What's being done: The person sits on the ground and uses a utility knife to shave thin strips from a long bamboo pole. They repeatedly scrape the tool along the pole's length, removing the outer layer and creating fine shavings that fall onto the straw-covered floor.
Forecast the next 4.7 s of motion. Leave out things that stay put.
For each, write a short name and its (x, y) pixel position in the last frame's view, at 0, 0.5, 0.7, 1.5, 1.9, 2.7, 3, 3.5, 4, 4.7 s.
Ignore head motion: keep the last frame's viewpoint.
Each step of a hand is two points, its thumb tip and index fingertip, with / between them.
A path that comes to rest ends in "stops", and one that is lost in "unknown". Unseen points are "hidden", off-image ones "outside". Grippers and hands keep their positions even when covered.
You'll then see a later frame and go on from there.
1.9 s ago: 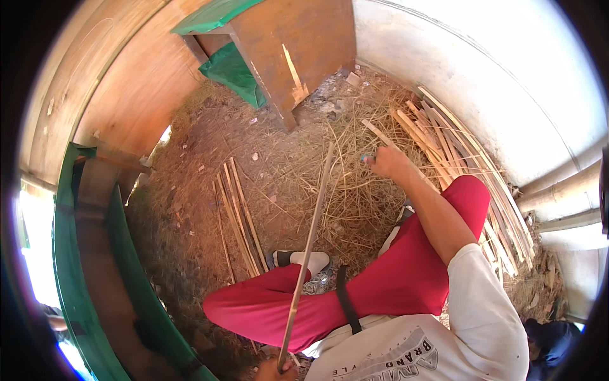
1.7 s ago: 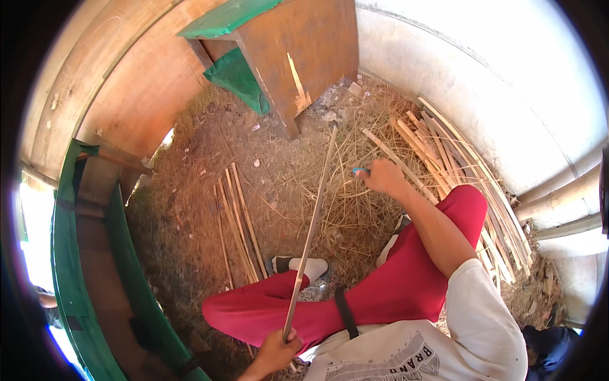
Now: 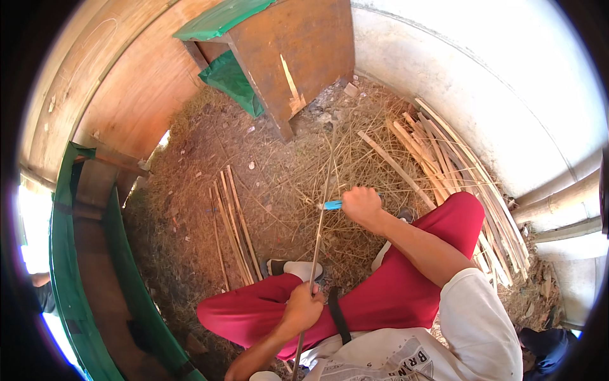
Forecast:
long bamboo strip: (315, 255) (321, 269) (315, 274) (304, 253) (306, 243) (313, 260) (313, 279) (311, 294) (291, 276) (305, 236)
blue utility knife: (334, 205) (352, 176) (351, 161) (347, 189) (337, 204) (333, 210) (346, 192) (354, 180) (352, 168) (356, 173)
left hand: (320, 296)/(315, 296) (312, 342)/(305, 331) (306, 349)/(298, 338) (310, 316)/(295, 314) (306, 293)/(298, 297) (315, 305)/(310, 303) (309, 331)/(305, 331) (292, 362)/(286, 364) (291, 355)/(279, 355) (306, 293)/(290, 289)
right hand: (349, 202)/(353, 204) (364, 176)/(368, 178) (365, 165)/(367, 165) (346, 201)/(356, 200) (342, 211)/(348, 209) (349, 207)/(355, 208) (360, 191)/(364, 193) (368, 181)/(371, 182) (360, 178)/(367, 177) (342, 184)/(358, 193)

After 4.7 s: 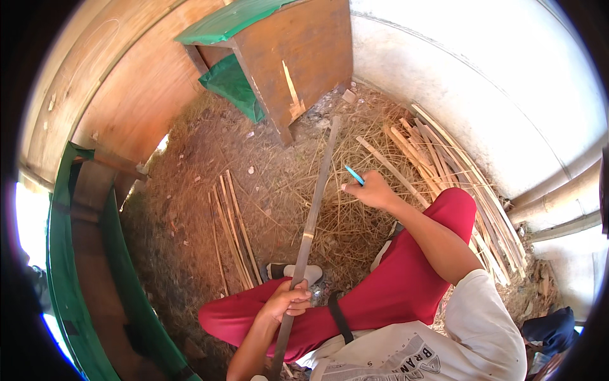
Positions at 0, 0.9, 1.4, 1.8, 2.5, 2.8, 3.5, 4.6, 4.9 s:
long bamboo strip: (307, 237) (313, 242) (317, 210) (324, 210) (324, 211) (322, 211) (318, 212) (306, 230) (303, 235)
blue utility knife: (356, 176) (350, 179) (369, 160) (379, 160) (380, 159) (380, 158) (377, 156) (356, 168) (334, 201)
left hand: (309, 294)/(293, 290) (310, 302)/(296, 299) (289, 269)/(276, 256) (298, 337)/(291, 330) (293, 324)/(284, 315) (292, 324)/(281, 315) (289, 329)/(275, 320) (306, 248)/(293, 252) (304, 255)/(300, 277)
right hand: (343, 187)/(358, 196) (334, 185)/(339, 191) (350, 160)/(355, 164) (358, 158)/(362, 162) (359, 158)/(363, 162) (359, 157)/(363, 162) (355, 158)/(358, 161) (335, 175)/(338, 182) (332, 206)/(339, 205)

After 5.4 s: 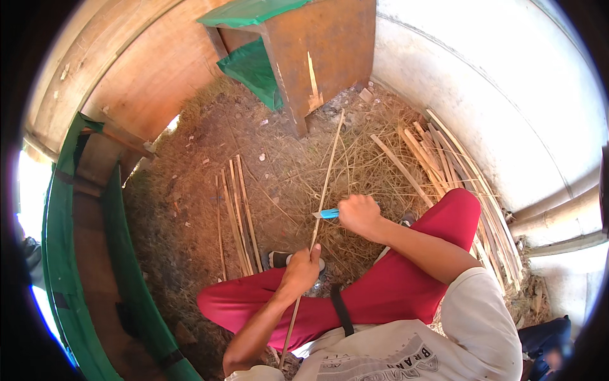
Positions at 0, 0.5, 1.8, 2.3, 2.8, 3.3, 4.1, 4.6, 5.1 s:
long bamboo strip: (314, 238) (318, 238) (315, 234) (318, 241) (321, 233) (322, 236) (327, 269) (319, 278) (301, 240)
blue utility knife: (330, 213) (332, 208) (332, 213) (339, 203) (331, 219) (332, 209) (359, 185) (377, 187) (346, 174)
left hand: (317, 244)/(312, 260) (318, 253)/(315, 270) (314, 254)/(311, 269) (318, 261)/(315, 274) (321, 244)/(321, 260) (324, 248)/(323, 264) (314, 314)/(307, 329) (292, 333)/(291, 347) (299, 254)/(305, 263)
right hand: (345, 214)/(350, 214) (349, 207)/(352, 207) (344, 217)/(349, 215) (355, 207)/(357, 207) (347, 221)/(351, 219) (347, 207)/(352, 208) (369, 186)/(371, 189) (384, 193)/(386, 194) (358, 186)/(360, 185)

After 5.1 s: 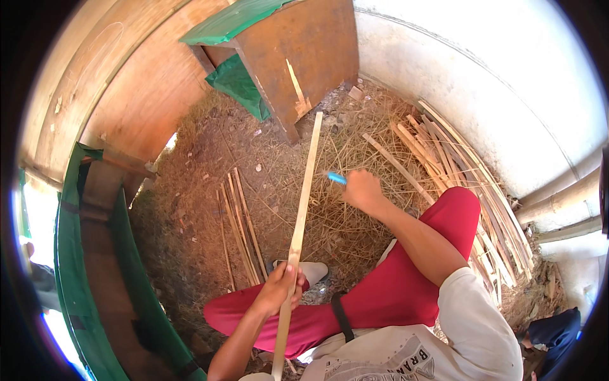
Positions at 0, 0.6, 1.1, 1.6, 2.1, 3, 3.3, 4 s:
long bamboo strip: (295, 251) (308, 231) (313, 242) (315, 275) (310, 292) (298, 260) (302, 253) (299, 249)
blue utility knife: (338, 178) (328, 208) (332, 205) (350, 188) (360, 191) (352, 162) (345, 182) (355, 176)
left hand: (293, 264)/(300, 272) (305, 242)/(312, 250) (310, 254)/(315, 267) (305, 300)/(310, 312) (291, 333)/(294, 343) (290, 291)/(295, 302) (295, 277)/(302, 288) (283, 254)/(300, 274)
right hand: (351, 189)/(353, 188) (343, 212)/(346, 211) (345, 202)/(349, 205) (361, 190)/(363, 192) (372, 192)/(374, 196) (357, 176)/(362, 176) (349, 188)/(354, 188) (354, 185)/(359, 189)

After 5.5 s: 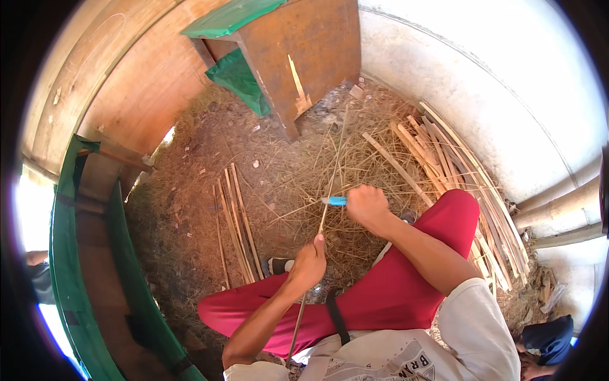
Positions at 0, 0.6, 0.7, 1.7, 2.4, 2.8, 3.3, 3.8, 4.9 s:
long bamboo strip: (322, 227) (318, 278) (316, 280) (301, 236) (307, 220) (313, 224) (315, 241) (312, 284) (306, 240)
blue utility knife: (339, 201) (358, 181) (359, 181) (337, 184) (334, 190) (330, 195) (332, 197) (362, 183) (324, 204)
left hand: (319, 234)/(319, 252) (304, 304)/(305, 323) (303, 310)/(303, 330) (289, 242)/(315, 256) (317, 227)/(311, 240) (325, 242)/(312, 250) (316, 263)/(311, 263) (302, 327)/(295, 328) (309, 263)/(305, 266)
right hand: (353, 202)/(357, 204) (369, 183)/(372, 185) (371, 182)/(374, 184) (344, 193)/(349, 193) (346, 198)/(346, 194) (344, 199)/(347, 198) (349, 195)/(353, 197) (373, 186)/(374, 187) (340, 211)/(343, 209)

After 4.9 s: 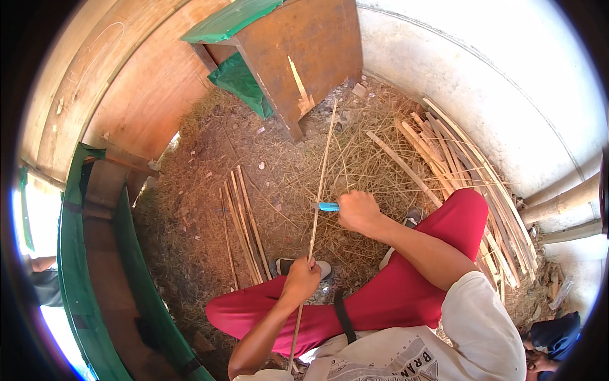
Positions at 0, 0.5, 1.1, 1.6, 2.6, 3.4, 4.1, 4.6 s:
long bamboo strip: (312, 243) (321, 244) (319, 289) (292, 284) (317, 234) (325, 263) (300, 289) (307, 253)
blue utility knife: (329, 207) (334, 205) (358, 186) (360, 178) (328, 210) (347, 189) (369, 182) (354, 160)
left hand: (315, 266)/(311, 269) (324, 268)/(320, 266) (312, 329)/(307, 330) (292, 328)/(282, 334) (321, 254)/(317, 252) (324, 296)/(320, 295) (290, 358)/(284, 358) (319, 287)/(299, 285)
right hand: (346, 213)/(349, 211) (347, 204)/(352, 206) (371, 186)/(373, 188) (372, 186)/(375, 186) (343, 209)/(347, 211) (361, 188)/(364, 190) (380, 188)/(382, 189) (340, 158)/(346, 182)

